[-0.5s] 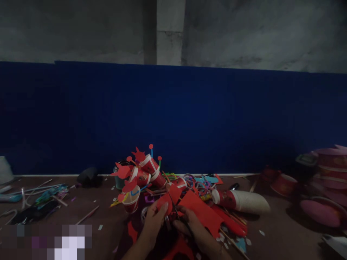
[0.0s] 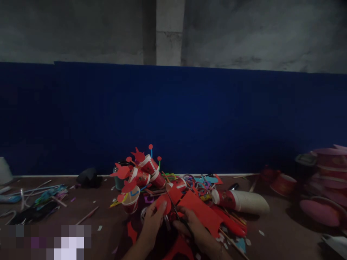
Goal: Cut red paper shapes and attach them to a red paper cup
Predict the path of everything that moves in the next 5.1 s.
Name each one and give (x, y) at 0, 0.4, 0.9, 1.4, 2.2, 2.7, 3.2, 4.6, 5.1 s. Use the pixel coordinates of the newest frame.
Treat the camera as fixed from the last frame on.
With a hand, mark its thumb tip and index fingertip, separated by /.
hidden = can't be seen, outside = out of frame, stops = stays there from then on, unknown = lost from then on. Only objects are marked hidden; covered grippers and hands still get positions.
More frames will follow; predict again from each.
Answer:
red paper offcut: (175, 195) (177, 197) (177, 199) (178, 202) (179, 207) (181, 212) hidden hidden hidden
right hand: (171, 221)/(172, 210) (171, 223)/(172, 211) (172, 222)/(173, 210) (172, 224)/(173, 215) (172, 226)/(173, 222) (173, 226)/(172, 217) (173, 227)/(171, 218) (170, 220)/(171, 222) (169, 220)/(174, 225)

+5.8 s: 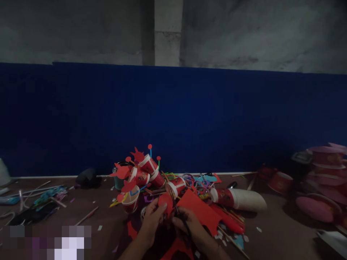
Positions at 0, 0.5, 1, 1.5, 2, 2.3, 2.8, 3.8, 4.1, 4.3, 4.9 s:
black-handled scissors: (177, 212) (178, 213) (178, 214) (185, 207) (174, 212) (169, 220) (170, 227) (183, 222) (185, 225) (185, 226) (186, 234)
rounded red paper cutout: (166, 203) (166, 203) (166, 204) (173, 208) (165, 216) (157, 224) (149, 245) (149, 256) stops
left hand: (168, 202)/(168, 201) (168, 202)/(167, 204) (168, 202)/(167, 201) (166, 198)/(165, 205) (164, 199)/(162, 204) (160, 209)/(154, 214) (152, 233)/(150, 231) (141, 223)/(147, 218) (139, 220)/(144, 216) (142, 221)/(147, 217) (143, 222)/(150, 219)
right hand: (171, 218)/(172, 221) (170, 218)/(173, 224) (169, 218)/(174, 225) (177, 205)/(180, 212) (169, 211)/(172, 214) (163, 219)/(164, 219) (172, 225)/(170, 218) (182, 220)/(189, 215) (184, 220)/(190, 215) (183, 223)/(189, 217) (181, 200)/(183, 198)

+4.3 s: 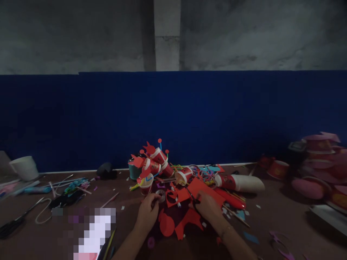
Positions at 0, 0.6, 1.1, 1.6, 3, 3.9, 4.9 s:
red paper cup with straws: (184, 176) (184, 176) (192, 165) (175, 180) (175, 176) (180, 177) (184, 182)
left hand: (158, 202)/(162, 199) (159, 202)/(164, 201) (160, 198)/(164, 196) (172, 175)/(172, 177) (174, 178)/(170, 172) (181, 186)/(173, 173) (167, 202)/(170, 202)
right hand: (193, 204)/(197, 200) (190, 185)/(191, 184) (194, 164)/(196, 160) (177, 178)/(177, 173) (174, 188)/(179, 174) (191, 170)/(190, 172) (191, 172)/(190, 174)

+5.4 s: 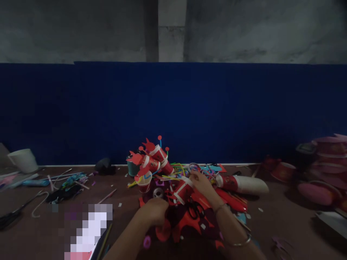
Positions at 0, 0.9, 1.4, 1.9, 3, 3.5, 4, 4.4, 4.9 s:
rounded red paper cutout: (163, 230) (165, 172) (163, 178) (171, 188) hidden hidden hidden hidden hidden
white tape roll: (194, 168) (194, 168) (194, 168) (194, 168) (194, 169) (185, 171) (185, 172) (185, 176) (184, 179)
left hand: (160, 230)/(166, 220) (163, 172)/(158, 174) (162, 173)/(162, 171) (166, 185)/(168, 178) (174, 186)/(178, 177) (173, 180)/(171, 166) (166, 175)/(167, 175) (171, 178)/(175, 168) (172, 178)/(176, 173)
right hand: (192, 176)/(188, 175) outside/(124, 256) (195, 187)/(189, 189) (213, 185)/(208, 184) (200, 174)/(198, 176) (192, 172)/(193, 174) (195, 172)/(195, 174) (193, 172)/(194, 175) (192, 185)/(192, 183)

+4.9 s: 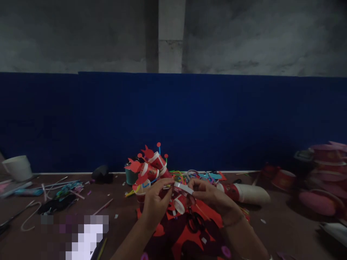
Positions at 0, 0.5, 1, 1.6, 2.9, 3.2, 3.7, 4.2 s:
red paper cup with straws: (182, 204) (182, 204) (182, 204) (182, 204) (182, 204) (183, 201) (181, 205) (178, 212)
white tape roll: (183, 188) (181, 188) (180, 187) (179, 186) (190, 183) (193, 176) stops
left hand: (171, 187)/(175, 182) (174, 191)/(180, 183) (174, 190)/(173, 181) (172, 188)/(175, 187) (171, 185)/(172, 181) (171, 187)/(170, 182) (169, 191)/(171, 187) (172, 198)/(176, 195)
right hand: (191, 194)/(191, 192) (179, 191)/(178, 197) (177, 190)/(175, 195) (180, 188)/(176, 196) (184, 185)/(182, 187) (192, 191)/(189, 180) (186, 200)/(181, 189) (182, 201)/(178, 196)

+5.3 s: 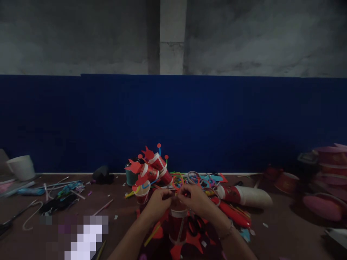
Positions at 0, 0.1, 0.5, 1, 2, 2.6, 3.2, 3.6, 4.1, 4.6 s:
red paper cup with straws: (178, 224) (179, 225) (178, 230) (182, 238) (181, 232) (175, 214) (173, 211) stops
left hand: (179, 198)/(177, 203) (180, 198)/(177, 204) (180, 200)/(178, 204) (180, 208)/(176, 212) (182, 206)/(177, 206) (176, 195)/(177, 199) (173, 191)/(172, 196) (171, 194)/(173, 195) (171, 194)/(172, 198) (171, 194)/(173, 193)
right hand: (180, 196)/(179, 199) (180, 197)/(180, 200) (179, 199)/(179, 199) (183, 211)/(184, 205) (181, 203)/(182, 202) (177, 191)/(177, 193) (177, 190)/(174, 194) (176, 191)/(174, 199) stops

